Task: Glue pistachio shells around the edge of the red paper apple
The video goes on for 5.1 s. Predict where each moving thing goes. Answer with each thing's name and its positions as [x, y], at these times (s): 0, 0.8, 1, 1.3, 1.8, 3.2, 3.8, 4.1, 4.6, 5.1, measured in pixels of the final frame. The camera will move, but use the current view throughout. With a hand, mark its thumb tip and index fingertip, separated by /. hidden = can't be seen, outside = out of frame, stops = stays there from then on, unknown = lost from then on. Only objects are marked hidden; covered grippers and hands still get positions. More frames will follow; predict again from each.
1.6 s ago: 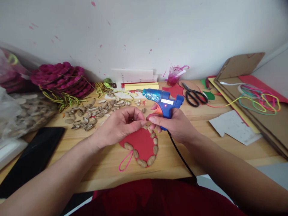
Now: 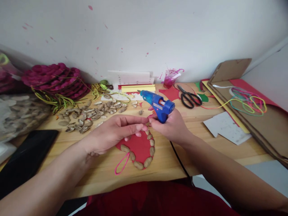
blue hot glue gun: [159, 106] [170, 97] [172, 98] [173, 98] [172, 98] [172, 97] [169, 98] [167, 100] [165, 101] [174, 98]
pistachio shell: [135, 128] [135, 128] [135, 128] [135, 128] [135, 128] [135, 128] [135, 128] [136, 128] [136, 128] [135, 121]
left hand: [145, 126]/[150, 121] [137, 130]/[152, 110] [138, 132]/[152, 114] [138, 134]/[154, 115] [136, 131]/[151, 113] [131, 121]/[133, 122] [132, 127]/[134, 129] [132, 127]/[135, 129] [133, 127]/[135, 129] [135, 122]/[134, 122]
right hand: [150, 119]/[151, 112] [153, 109]/[155, 104] [153, 110]/[155, 105] [154, 108]/[156, 105] [153, 110]/[155, 104] [157, 107]/[160, 101] [152, 108]/[157, 103] [151, 110]/[154, 106] [151, 110]/[152, 106] [157, 112]/[158, 100]

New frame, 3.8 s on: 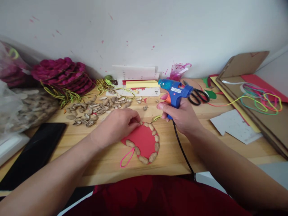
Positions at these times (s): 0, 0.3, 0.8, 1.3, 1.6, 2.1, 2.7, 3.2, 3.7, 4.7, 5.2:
blue hot glue gun: [176, 93] [173, 95] [171, 97] [181, 93] [178, 94] [176, 100] [173, 106] [172, 106] [171, 106] [171, 106] [172, 105]
pistachio shell: [140, 123] [141, 123] [141, 123] [140, 116] [132, 100] [130, 96] stops
left hand: [136, 122]/[139, 124] [137, 123]/[140, 124] [138, 123]/[139, 124] [140, 117]/[139, 117] [135, 102]/[132, 103] [130, 99]/[126, 103] [129, 98]/[127, 102] [129, 98]/[128, 102] [129, 100]/[127, 103] [129, 99]/[128, 101] [129, 99]/[127, 103]
right hand: [158, 103]/[162, 99] [157, 106]/[159, 102] [157, 105]/[157, 101] [163, 107]/[164, 95] [163, 102]/[160, 101] [176, 103]/[162, 114] [167, 110]/[158, 121] [166, 110]/[157, 122] [166, 110]/[158, 122] [165, 110]/[159, 122] [167, 109]/[160, 121]

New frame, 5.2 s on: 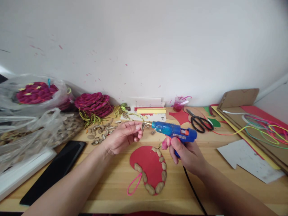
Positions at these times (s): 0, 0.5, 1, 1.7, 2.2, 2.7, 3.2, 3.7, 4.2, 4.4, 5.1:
blue hot glue gun: [176, 133] [176, 133] [175, 133] [173, 137] [173, 137] [173, 136] [172, 136] [170, 130] [165, 133] stops
pistachio shell: [143, 125] [142, 125] [142, 125] [141, 124] [141, 124] [140, 123] [140, 123] [146, 141] [150, 147] stops
left hand: [142, 127]/[139, 129] [141, 126]/[139, 128] [141, 127]/[139, 129] [139, 125]/[138, 128] [140, 125]/[138, 128] [139, 125]/[137, 128] [139, 125]/[137, 127] [148, 141]/[146, 138] [146, 146]/[148, 148] [146, 147]/[147, 149] [145, 147]/[145, 149]
right hand: [172, 137]/[167, 147] [171, 137]/[166, 147] [170, 137]/[166, 147] [168, 141]/[166, 152] [168, 141]/[167, 153] [168, 142]/[168, 152] [167, 141]/[166, 152] [164, 130]/[162, 139] [157, 138]/[160, 144] stops

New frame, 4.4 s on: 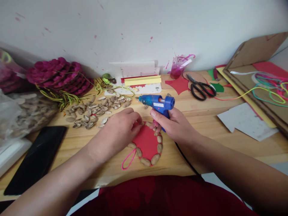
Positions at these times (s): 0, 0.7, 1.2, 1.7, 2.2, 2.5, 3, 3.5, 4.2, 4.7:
blue hot glue gun: [159, 105] [157, 106] [157, 106] [157, 106] [158, 106] [157, 106] [158, 106] [158, 106] [161, 102] [168, 96]
pistachio shell: [143, 123] [143, 123] [143, 123] [143, 123] [143, 123] [143, 123] [143, 123] [142, 124] [150, 126] [150, 126]
left hand: [138, 123]/[140, 125] [137, 123]/[137, 125] [139, 122]/[138, 125] [137, 122]/[139, 123] [138, 121]/[141, 123] [138, 120]/[141, 123] [136, 120]/[141, 124] [134, 117]/[139, 121] [122, 132]/[126, 121] [120, 115]/[117, 118]
right hand: [150, 112]/[153, 119] [150, 112]/[153, 120] [149, 113]/[153, 120] [149, 112]/[153, 120] [149, 112]/[153, 119] [149, 112]/[153, 119] [149, 112]/[153, 120] [148, 111]/[153, 117] [152, 108]/[159, 117] [160, 100]/[165, 108]

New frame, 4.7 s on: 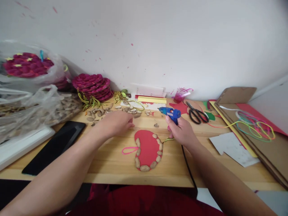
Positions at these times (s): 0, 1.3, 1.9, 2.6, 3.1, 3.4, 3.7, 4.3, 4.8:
blue hot glue gun: [171, 115] [170, 115] [178, 111] [176, 111] stops
left hand: [132, 122]/[128, 124] [116, 108]/[115, 110] [119, 109]/[121, 110] [113, 116]/[115, 116] [120, 116]/[124, 117] [124, 112]/[121, 115] [117, 116]/[121, 115] [125, 119]/[128, 119] [123, 117]/[126, 118]
right hand: [166, 116]/[168, 124] [166, 115]/[162, 119] [174, 110]/[168, 113] [171, 112]/[166, 117] stops

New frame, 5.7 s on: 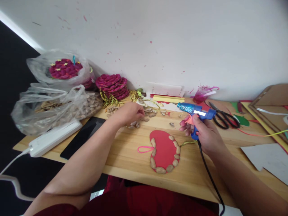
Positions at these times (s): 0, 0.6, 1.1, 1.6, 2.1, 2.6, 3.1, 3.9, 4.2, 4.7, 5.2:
blue hot glue gun: [197, 114] [196, 114] [196, 114] [197, 115] [191, 116] [190, 120] [195, 123] [193, 124] [195, 138] [200, 130] [191, 131]
left hand: [141, 116]/[142, 117] [144, 116]/[141, 117] [143, 111]/[140, 115] [143, 109]/[135, 115] [140, 127]/[140, 123] [150, 142]/[152, 129] [150, 134]/[152, 133] [150, 133]/[150, 134] [148, 131]/[147, 132] [150, 136]/[152, 140] [155, 137]/[163, 135]
right hand: [192, 114]/[186, 119] [191, 114]/[185, 120] [192, 114]/[186, 120] [192, 114]/[185, 121] [188, 117]/[181, 124] [188, 119]/[185, 128] [195, 119]/[190, 132] [191, 123]/[188, 132] [207, 141]/[199, 155] [201, 128]/[196, 148] [192, 128]/[189, 146]

